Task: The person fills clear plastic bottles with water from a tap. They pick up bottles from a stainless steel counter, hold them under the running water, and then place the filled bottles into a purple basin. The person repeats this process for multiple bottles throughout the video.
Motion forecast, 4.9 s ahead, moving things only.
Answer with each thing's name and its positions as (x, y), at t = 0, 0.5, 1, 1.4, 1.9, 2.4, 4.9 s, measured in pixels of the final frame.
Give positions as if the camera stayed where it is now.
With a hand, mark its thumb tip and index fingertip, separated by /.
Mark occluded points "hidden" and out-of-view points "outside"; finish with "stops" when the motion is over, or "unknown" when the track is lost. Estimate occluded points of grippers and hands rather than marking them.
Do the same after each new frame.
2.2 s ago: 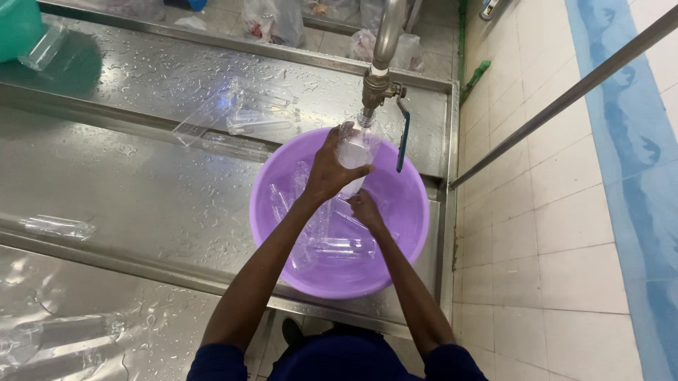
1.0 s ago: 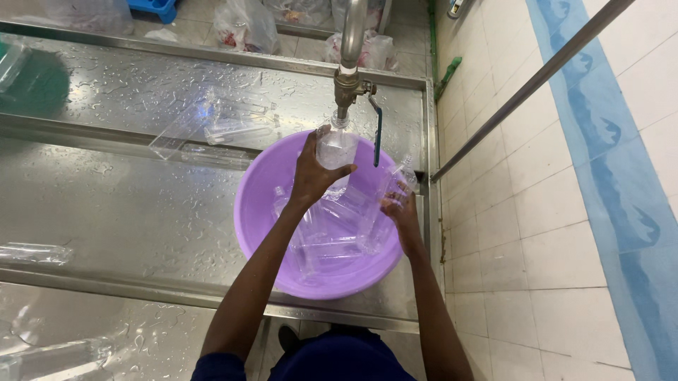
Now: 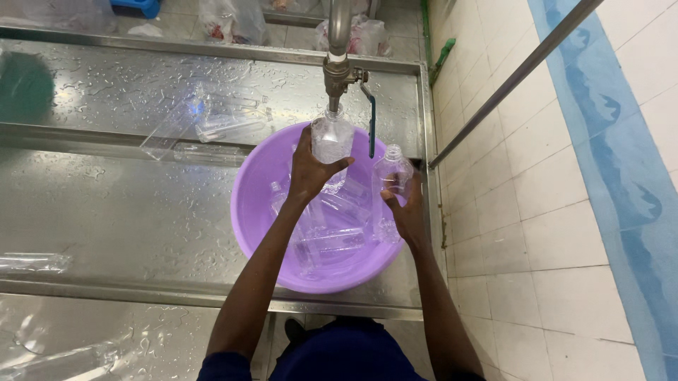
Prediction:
clear plastic bottle: (332, 146) (330, 148) (330, 145) (330, 146) (329, 148) (315, 163) outside
clear plastic bottle: (391, 190) (391, 178) (391, 160) (390, 158) (386, 155) (354, 151) hidden
left hand: (353, 168)/(320, 129) (351, 171)/(318, 131) (352, 170)/(318, 132) (352, 171)/(317, 132) (352, 172)/(317, 136) (337, 187)/(304, 153) outside
right hand: (383, 196)/(404, 170) (377, 188)/(409, 156) (371, 170)/(404, 133) (373, 167)/(406, 129) (368, 166)/(399, 125) (348, 168)/(373, 127) unknown

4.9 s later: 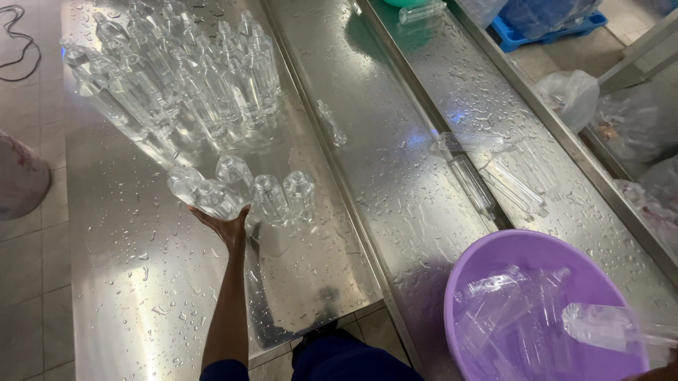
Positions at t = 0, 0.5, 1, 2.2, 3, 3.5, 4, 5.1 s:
clear plastic bottle: (219, 201) (220, 175) hidden hidden hidden hidden hidden hidden
clear plastic bottle: hidden (644, 334) (671, 338) outside outside outside outside outside
left hand: (253, 202)/(182, 202) (247, 177)/(179, 173) (350, 260)/(319, 244) (673, 366)/(675, 309) outside outside outside/(676, 312) outside/(677, 315)

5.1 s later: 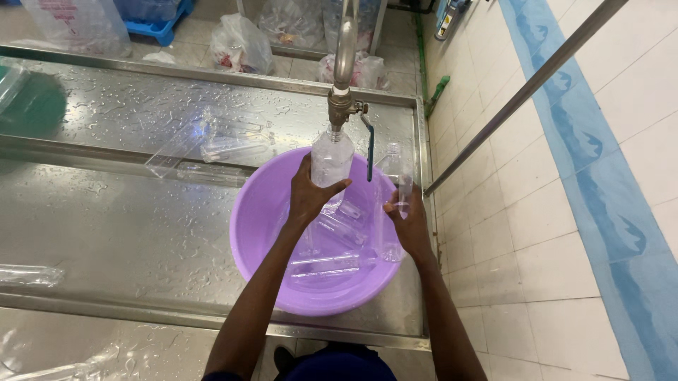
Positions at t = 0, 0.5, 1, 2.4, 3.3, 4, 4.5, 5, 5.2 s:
clear plastic bottle: (332, 166) (333, 166) (333, 166) (243, 207) outside outside hidden hidden hidden
clear plastic bottle: (393, 201) (396, 192) (395, 179) (334, 182) (324, 182) (337, 178) (317, 176) (331, 181) (331, 177)
left hand: (353, 189)/(320, 156) (352, 190)/(321, 157) (353, 189)/(322, 158) (272, 225)/(232, 199) outside outside unknown
right hand: (384, 210)/(402, 188) (380, 203)/(415, 176) (382, 195)/(415, 163) (323, 197)/(352, 164) (321, 176)/(348, 167) (337, 180)/(355, 166) (311, 186)/(337, 160) (319, 192)/(350, 157) (320, 191)/(352, 154)

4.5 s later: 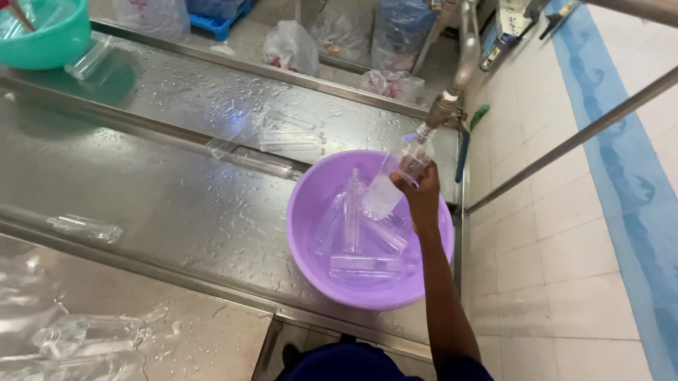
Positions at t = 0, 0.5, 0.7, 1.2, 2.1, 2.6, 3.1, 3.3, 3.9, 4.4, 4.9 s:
clear plastic bottle: (395, 175) (405, 182) (405, 178) (408, 169) stops
clear plastic bottle: (369, 268) (369, 268) (369, 268) (369, 268) (406, 259) (432, 272) (426, 261) (455, 216) (461, 194) (463, 186) (461, 179)
right hand: (389, 183)/(414, 164) (395, 190)/(425, 162) (397, 189)/(426, 160) (396, 191)/(430, 153) (424, 262)/(430, 227) (449, 237)/(425, 240) (444, 232)/(449, 221) (436, 223)/(477, 188) (448, 192)/(490, 172) (445, 188)/(479, 160) (442, 185)/(478, 157)

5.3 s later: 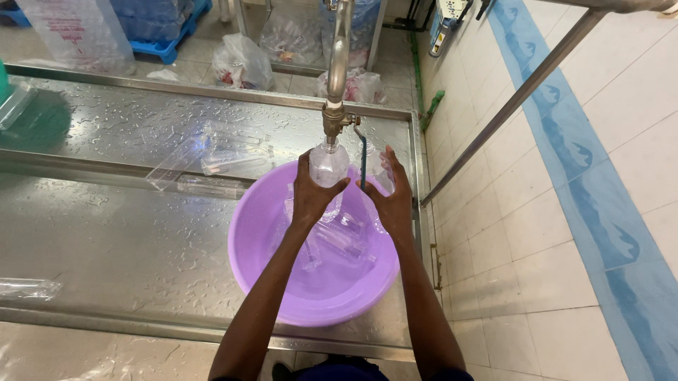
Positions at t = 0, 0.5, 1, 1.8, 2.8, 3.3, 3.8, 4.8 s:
clear plastic bottle: (328, 175) (324, 187) (289, 206) (108, 341) outside hidden hidden hidden
clear plastic bottle: (378, 180) (378, 181) (333, 189) (324, 187) (321, 187) (323, 183) (326, 183) (327, 176)
left hand: (350, 186)/(317, 155) (345, 201)/(315, 170) (309, 219)/(276, 190) (141, 333)/(84, 337) outside unknown
right hand: (356, 187)/(391, 153) (353, 187)/(383, 152) (322, 190)/(351, 153) (324, 180)/(349, 153) (325, 175)/(351, 151) (329, 178)/(355, 150) (326, 182)/(355, 149) (334, 209)/(339, 195)

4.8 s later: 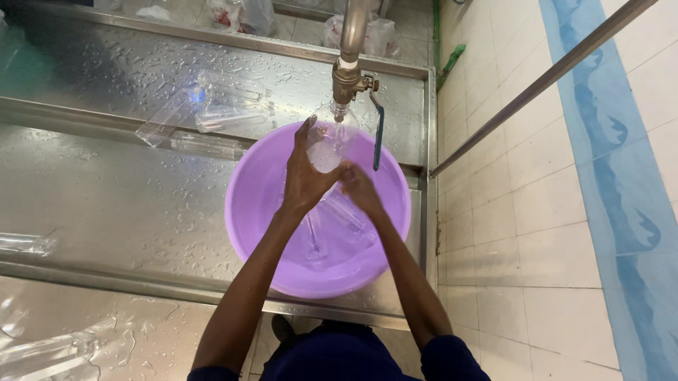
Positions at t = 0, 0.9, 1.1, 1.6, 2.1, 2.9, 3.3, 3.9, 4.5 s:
clear plastic bottle: (314, 228) (366, 221) (375, 221) (355, 223) (371, 227) (393, 233) (388, 241) (391, 230) (397, 174)
right hand: (335, 180)/(341, 165) (380, 212)/(355, 214) (381, 224)/(356, 220) (380, 216)/(378, 201) (389, 221)/(385, 200) (409, 243)/(419, 217) (410, 247)/(409, 222) (397, 239)/(407, 217) (384, 186)/(421, 153)

